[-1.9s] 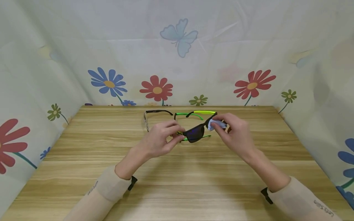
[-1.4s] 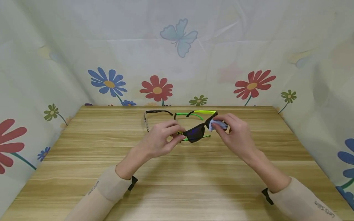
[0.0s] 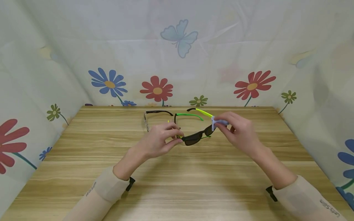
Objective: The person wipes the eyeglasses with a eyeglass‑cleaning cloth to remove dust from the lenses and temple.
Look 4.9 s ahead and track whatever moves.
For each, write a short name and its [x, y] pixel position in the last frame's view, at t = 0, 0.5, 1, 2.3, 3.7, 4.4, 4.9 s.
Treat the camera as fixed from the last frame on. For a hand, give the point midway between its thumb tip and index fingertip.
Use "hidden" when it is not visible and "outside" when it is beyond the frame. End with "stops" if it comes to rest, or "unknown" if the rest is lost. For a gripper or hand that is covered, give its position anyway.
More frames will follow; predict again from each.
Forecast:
sunglasses with neon yellow temples: [204, 131] [203, 135] [203, 137] stops
light blue cleaning cloth: [219, 123] [207, 133] [207, 136] [205, 141] [196, 140] [196, 137] [193, 136]
right hand: [216, 123] [207, 136] [206, 138] [207, 141] [196, 139] [195, 137] [193, 136]

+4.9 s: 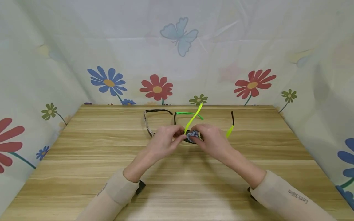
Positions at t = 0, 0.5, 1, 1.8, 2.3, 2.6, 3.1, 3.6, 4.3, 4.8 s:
light blue cleaning cloth: [193, 135] [194, 136] [194, 135] [194, 136] [196, 136] [200, 133] [206, 135] [205, 135] [207, 133] [203, 134]
right hand: [192, 135] [192, 135] [194, 133] [192, 135] [195, 134] [199, 131] [205, 133] [204, 135] [207, 132] [203, 132]

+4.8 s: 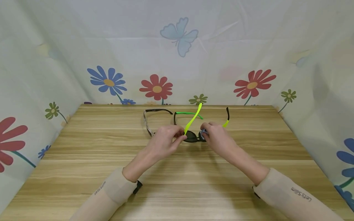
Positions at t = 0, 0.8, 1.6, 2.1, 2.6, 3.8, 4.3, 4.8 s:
sunglasses with neon yellow temples: [198, 138] [197, 139] [197, 139] [195, 139] [192, 138] [189, 138] [186, 138] [186, 138]
light blue cleaning cloth: [203, 134] [205, 134] [206, 136] [206, 133] [209, 137] [209, 138] [207, 142] [204, 147]
left hand: [188, 136] [187, 136] [186, 134] [184, 132] [182, 131] [179, 127] [178, 121] [179, 119]
right hand: [203, 132] [205, 133] [207, 135] [207, 132] [211, 135] [215, 138] [211, 143] [208, 147]

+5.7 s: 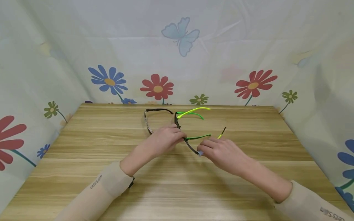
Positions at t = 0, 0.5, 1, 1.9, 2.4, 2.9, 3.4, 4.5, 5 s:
sunglasses with neon yellow temples: [184, 137] [183, 138] [180, 140] [176, 144] [180, 144] [183, 144] [183, 144] [179, 146] [182, 148]
light blue cleaning cloth: [200, 153] [201, 154] [209, 149] [220, 141] [202, 158] [198, 161] [202, 160] [227, 142] [220, 132]
left hand: [187, 139] [186, 141] [184, 142] [179, 144] [183, 144] [187, 144] [187, 145] [182, 148] [185, 150]
right hand: [202, 151] [203, 153] [211, 150] [219, 142] [203, 157] [198, 160] [204, 159] [227, 143] [219, 133]

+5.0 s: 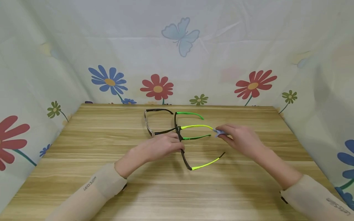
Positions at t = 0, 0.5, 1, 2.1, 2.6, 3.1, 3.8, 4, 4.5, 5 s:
sunglasses with neon yellow temples: [181, 148] [185, 155] [192, 159] [189, 155] [186, 150] [183, 147] [189, 153] stops
light blue cleaning cloth: [220, 132] [209, 132] [197, 136] [207, 131] [218, 129] [219, 124] [202, 128] [198, 130] [196, 132] [204, 130]
left hand: [185, 150] [188, 155] [192, 157] [190, 153] [188, 150] [185, 148] [190, 151] stops
right hand: [219, 133] [209, 134] [198, 137] [207, 132] [218, 130] [219, 125] [202, 129] [199, 131] [198, 133] [206, 131]

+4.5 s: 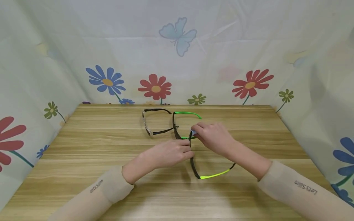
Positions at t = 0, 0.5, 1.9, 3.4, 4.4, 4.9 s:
sunglasses with neon yellow temples: [191, 155] [190, 153] [180, 143] [193, 135] [210, 124] [210, 123]
light blue cleaning cloth: [194, 132] [201, 129] [217, 142] [212, 151] [225, 136] [225, 134]
left hand: [190, 152] [190, 151] [183, 142] [186, 138] [181, 139] [178, 139]
right hand: [196, 132] [204, 130] [218, 143] [214, 152] [225, 137] [225, 135]

